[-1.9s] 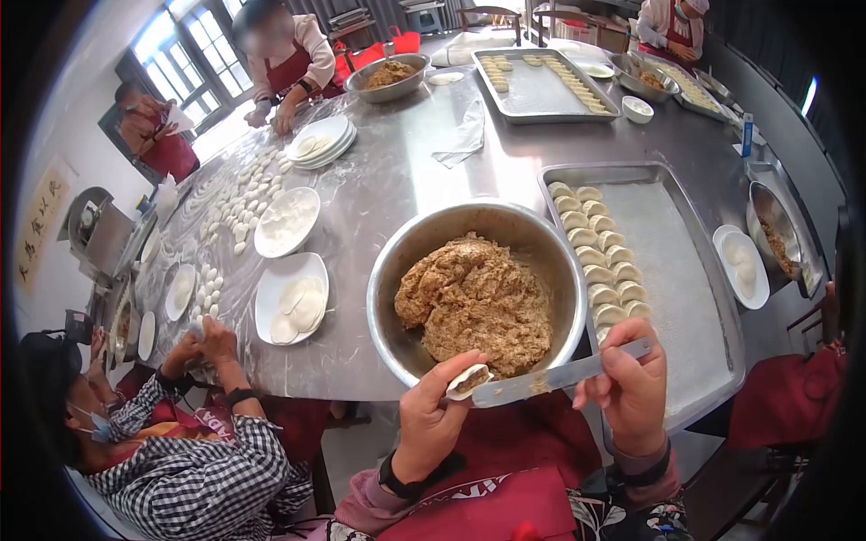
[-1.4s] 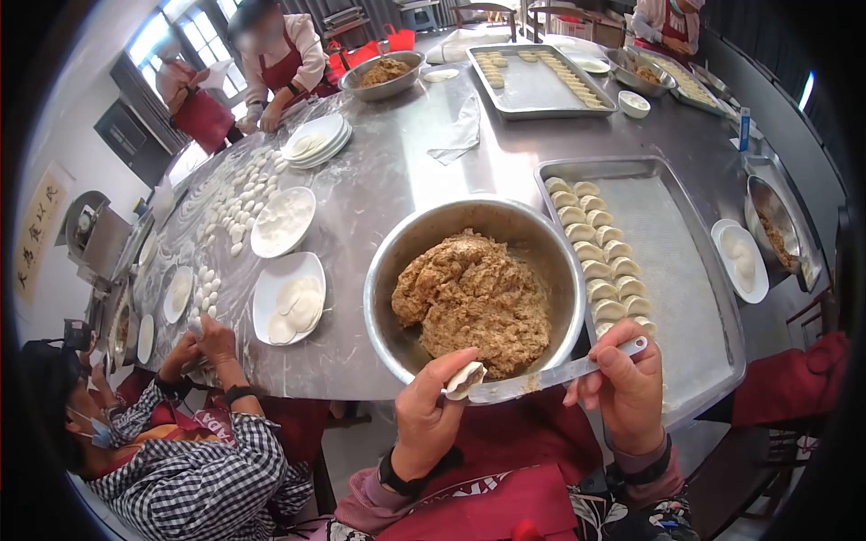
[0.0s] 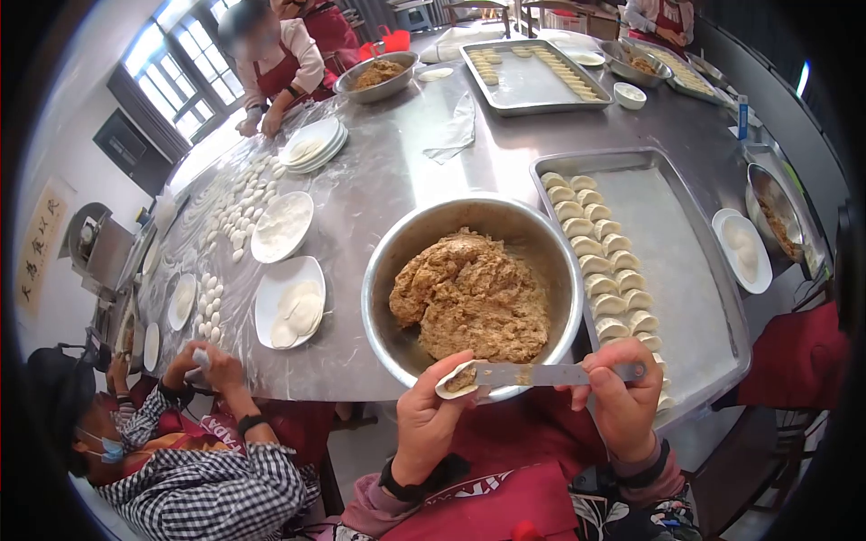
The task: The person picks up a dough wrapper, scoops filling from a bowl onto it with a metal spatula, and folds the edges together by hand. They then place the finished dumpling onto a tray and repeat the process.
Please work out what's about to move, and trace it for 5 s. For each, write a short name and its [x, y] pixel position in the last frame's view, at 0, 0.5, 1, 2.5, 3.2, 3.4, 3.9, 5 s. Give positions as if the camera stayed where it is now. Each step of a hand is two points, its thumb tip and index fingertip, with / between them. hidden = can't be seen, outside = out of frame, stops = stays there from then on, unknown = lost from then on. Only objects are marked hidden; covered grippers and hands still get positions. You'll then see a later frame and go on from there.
flat metal spatula: [555, 375] [537, 390] [532, 381] [547, 338] stops
dumpling wrapper with filling: [461, 380] [462, 380] [463, 379] [450, 385] [477, 388] [478, 388] [482, 396] [477, 399]
left hand: [468, 388]/[462, 354] [467, 390]/[457, 345] [470, 390]/[445, 333] [452, 393]/[450, 361] [473, 399]/[477, 362] [477, 396]/[481, 359] [485, 405]/[484, 369] [476, 400]/[466, 361]
right hand: [595, 369]/[592, 366] [569, 398]/[570, 389] [573, 372]/[566, 370] [563, 337]/[566, 325] [494, 401]/[503, 382] [500, 394]/[506, 386] [503, 391]/[510, 379] [492, 397]/[494, 389]

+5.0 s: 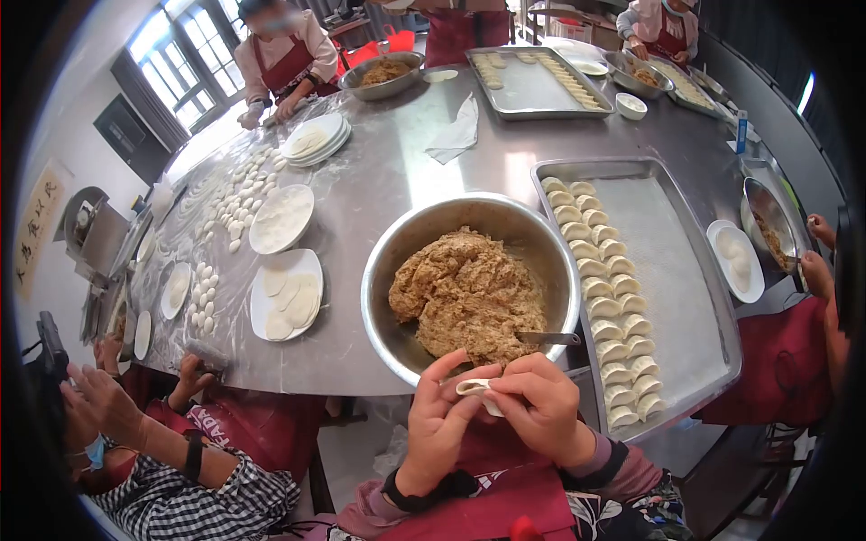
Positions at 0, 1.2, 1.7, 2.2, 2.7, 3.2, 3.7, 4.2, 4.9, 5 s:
dumpling wrapper with filling: [478, 392] [475, 390] [482, 396] [489, 392] [489, 416] [496, 424] [474, 410] [455, 385] [479, 396] [477, 395]
left hand: [476, 393]/[467, 355] [470, 395]/[472, 364] [475, 400]/[465, 355] [484, 403]/[482, 358] [486, 409]/[459, 346] [487, 411]/[486, 374] [485, 411]/[481, 380] [432, 402]/[442, 352] [434, 390]/[479, 354] [430, 388]/[478, 354]
right hand: [492, 391]/[495, 382] [480, 385]/[484, 378] [483, 389]/[486, 381] [484, 393]/[494, 374] [482, 407]/[467, 395] [482, 417]/[471, 409] [480, 411]/[468, 401] [445, 390]/[433, 366] [486, 387]/[479, 364] [481, 390]/[476, 366]

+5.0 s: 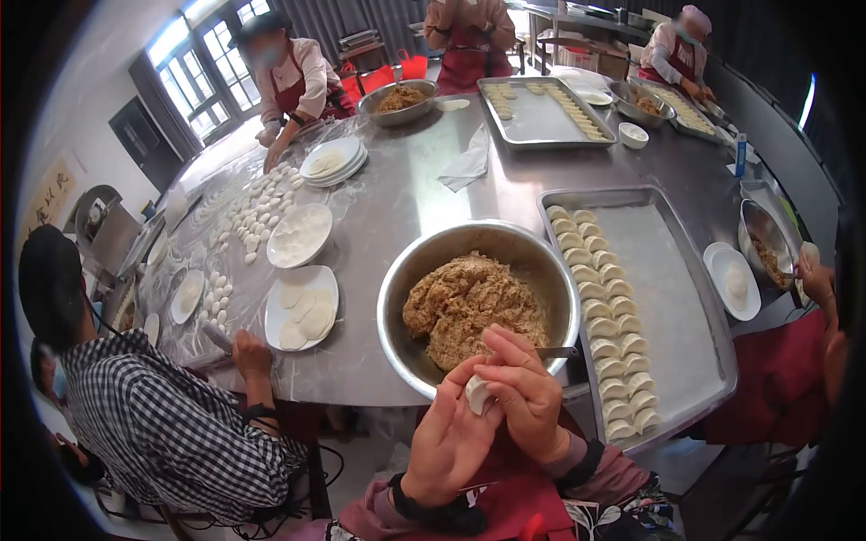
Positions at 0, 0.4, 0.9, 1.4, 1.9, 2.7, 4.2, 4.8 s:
dumpling wrapper with filling: [479, 394] [478, 389] [451, 415] hidden hidden hidden [489, 413] [490, 414]
left hand: [437, 385]/[480, 358] [440, 389]/[478, 362] [424, 393]/[458, 389] [414, 403]/[453, 401] [442, 402]/[476, 386] [467, 391]/[510, 406] [423, 390]/[494, 376] [471, 388]/[489, 378]
right hand: [482, 389]/[479, 367] [499, 386]/[499, 374] [402, 345]/[393, 324] [340, 331]/[324, 309] [481, 404]/[472, 387] [476, 440]/[464, 426] [492, 413]/[486, 390] [508, 410]/[499, 388]

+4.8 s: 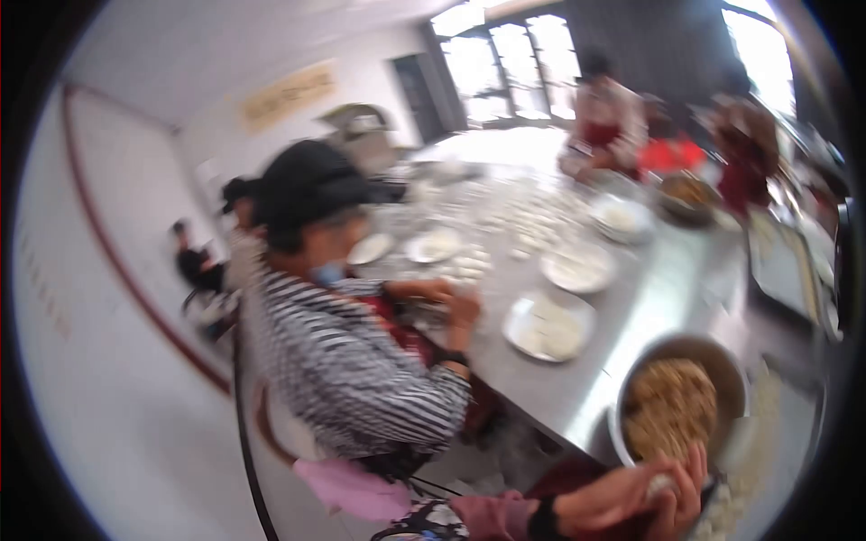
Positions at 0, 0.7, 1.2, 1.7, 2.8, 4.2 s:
left hand: [669, 460]/[685, 458] [648, 458]/[660, 486] [657, 461]/[670, 492] [661, 463]/[673, 493] [651, 445]/[676, 453] [693, 414]/[710, 431]
right hand: [669, 491]/[671, 473] [620, 478]/[618, 467] [619, 495]/[614, 485] [629, 510]/[627, 502] [651, 482]/[656, 469] unknown

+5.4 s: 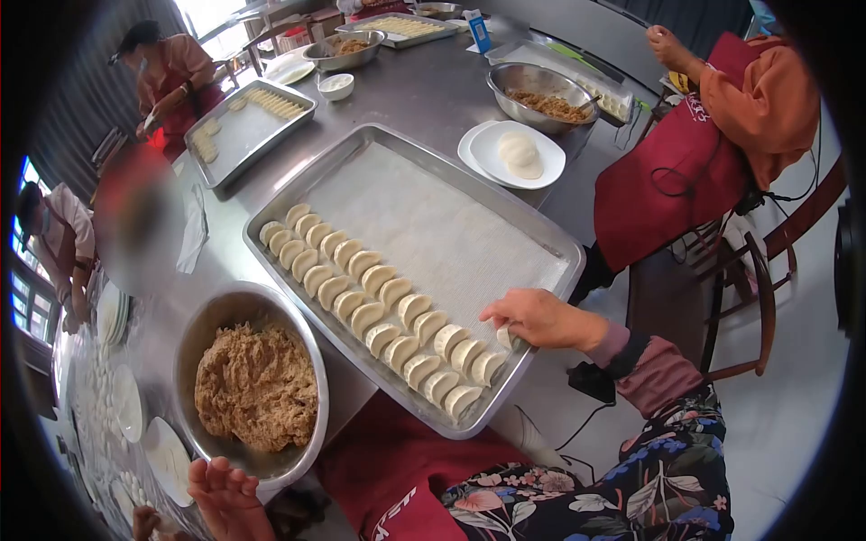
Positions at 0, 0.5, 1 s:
dumpling wrapper with filling: [505, 334] [487, 349] [481, 376]
left hand: [188, 492]/[198, 458] [201, 512]/[206, 487] [271, 537]/[277, 527]
right hand: [511, 326]/[486, 316] [511, 335]/[483, 322] [464, 328]/[437, 309]

